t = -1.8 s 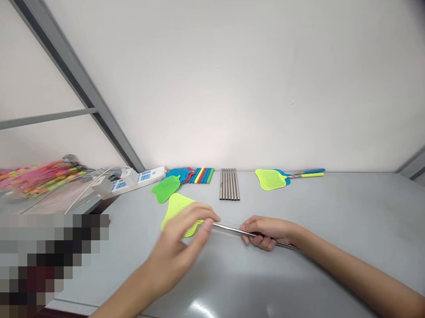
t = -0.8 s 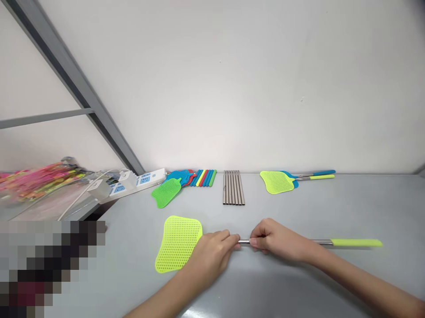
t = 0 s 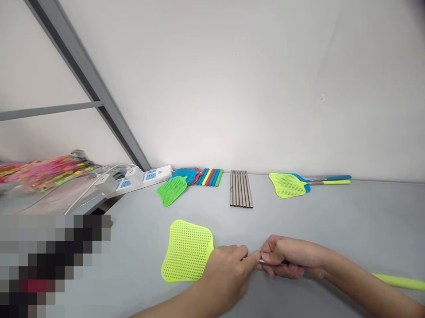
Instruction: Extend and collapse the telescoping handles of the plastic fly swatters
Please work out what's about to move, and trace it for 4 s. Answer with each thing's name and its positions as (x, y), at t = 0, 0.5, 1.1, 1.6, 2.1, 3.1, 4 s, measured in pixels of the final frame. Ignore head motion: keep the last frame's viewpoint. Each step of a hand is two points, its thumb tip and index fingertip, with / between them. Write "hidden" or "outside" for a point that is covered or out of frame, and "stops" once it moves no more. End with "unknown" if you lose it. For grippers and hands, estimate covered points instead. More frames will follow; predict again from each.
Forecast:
neon yellow telescoping fly swatter: (261, 261) (253, 247) (246, 224) (248, 230) (250, 232) (260, 242) (257, 244)
left hand: (249, 265)/(255, 264) (248, 248)/(245, 252) (228, 225)/(220, 233) (226, 234)/(214, 243) (224, 239)/(215, 249) (234, 251)/(226, 263) (233, 252)/(223, 262)
right hand: (266, 262)/(274, 277) (261, 249)/(265, 263) (284, 226)/(292, 235) (292, 227)/(297, 234) (300, 224)/(307, 233) (305, 229)/(321, 239) (298, 233)/(319, 246)

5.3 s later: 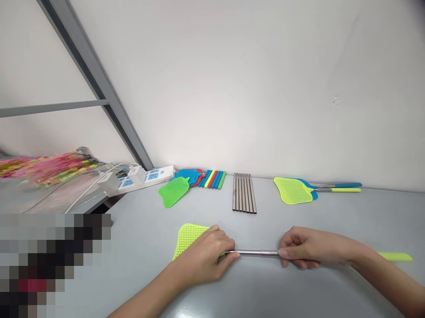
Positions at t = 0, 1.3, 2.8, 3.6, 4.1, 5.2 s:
neon yellow telescoping fly swatter: (259, 253) (263, 277) (269, 235) (269, 247) (270, 241) (270, 240)
left hand: (238, 256)/(227, 262) (245, 277)/(234, 281) (219, 211)/(215, 208) (222, 220)/(215, 215) (225, 217)/(218, 211) (218, 219)/(209, 215)
right hand: (283, 254)/(288, 269) (291, 285)/(294, 289) (279, 241)/(289, 253) (275, 247)/(295, 265) (275, 239)/(285, 260) (281, 241)/(292, 261)

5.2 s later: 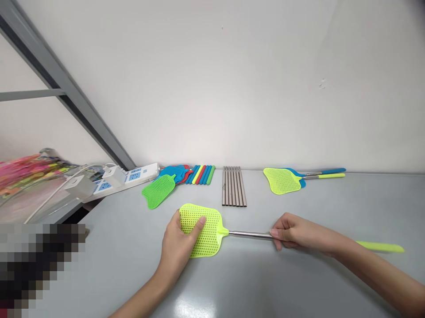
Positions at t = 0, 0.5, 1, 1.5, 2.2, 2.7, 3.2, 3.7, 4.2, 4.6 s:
neon yellow telescoping fly swatter: (260, 235) (262, 244) (264, 246) (262, 238) (259, 231) (261, 242) (264, 251) (268, 258) (272, 265) (273, 267)
left hand: (205, 219)/(197, 215) (206, 226)/(196, 223) (210, 223)/(203, 219) (208, 215)/(206, 212) (203, 211)/(201, 209) (202, 215)/(197, 216) (204, 224)/(195, 225) (208, 231)/(198, 231) (213, 238)/(202, 240) (215, 238)/(204, 240)
right hand: (272, 234)/(283, 253) (271, 244)/(285, 260) (271, 243)/(282, 262) (270, 241)/(274, 250) (273, 233)/(286, 239) (273, 244)/(286, 259) (283, 257)/(291, 265) (287, 266)/(290, 268) (286, 272)/(288, 275) (284, 274)/(286, 275)

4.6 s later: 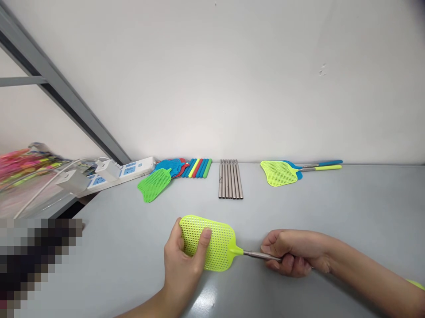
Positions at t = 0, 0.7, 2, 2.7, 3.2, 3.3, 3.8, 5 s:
neon yellow telescoping fly swatter: (267, 256) (266, 253) (248, 213) (247, 211) (247, 211) (249, 202) (247, 200) (254, 214)
left hand: (210, 230)/(199, 232) (211, 222)/(208, 223) (190, 196)/(189, 193) (190, 195)/(188, 193) (186, 197)/(178, 194) (173, 201)/(162, 192) (180, 212)/(177, 193) (179, 213)/(191, 193)
right hand: (277, 262)/(279, 263) (266, 252)/(273, 267) (283, 220)/(294, 227) (288, 210)/(288, 215) (287, 210)/(291, 216) (287, 208)/(292, 216) (287, 208)/(291, 217) (321, 214)/(305, 210)

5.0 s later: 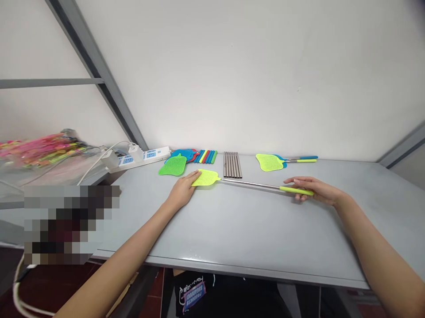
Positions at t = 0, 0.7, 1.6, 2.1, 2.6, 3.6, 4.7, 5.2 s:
neon yellow telescoping fly swatter: (248, 184) (238, 178) (220, 181) (218, 184) (214, 189) (222, 185) (227, 183) (223, 190)
left hand: (193, 184)/(202, 171) (199, 181)/(197, 170) (200, 172)/(208, 173) (194, 175)/(203, 178) (200, 176)/(202, 185) (209, 172)/(209, 179) (234, 179)/(233, 192) (242, 188)/(242, 203)
right hand: (293, 181)/(284, 181) (286, 177)/(281, 180) (272, 193)/(264, 195) (264, 192)/(267, 202) (264, 195)/(268, 208) (264, 191)/(263, 202) (272, 186)/(272, 196) (271, 190)/(281, 201)

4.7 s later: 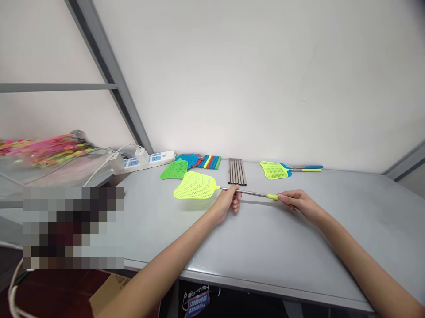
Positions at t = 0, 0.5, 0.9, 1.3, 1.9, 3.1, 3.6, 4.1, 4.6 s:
neon yellow telescoping fly swatter: (232, 190) (229, 197) (228, 195) (238, 189) (245, 197) (246, 206) (243, 199) (239, 204) (241, 204)
left hand: (240, 187)/(239, 200) (248, 196)/(249, 212) (247, 189)/(246, 209) (252, 194)/(251, 212) (245, 197)/(242, 202) (250, 208)/(242, 213) (245, 199)/(239, 205) (243, 203)/(236, 209) (247, 205)/(242, 211)
right hand: (279, 196)/(279, 205) (278, 199)/(288, 211) (278, 198)/(285, 210) (284, 194)/(284, 205) (289, 197)/(293, 205) (288, 204)/(294, 217) (286, 201)/(287, 206) (284, 200)/(287, 211) (281, 195)/(292, 212)

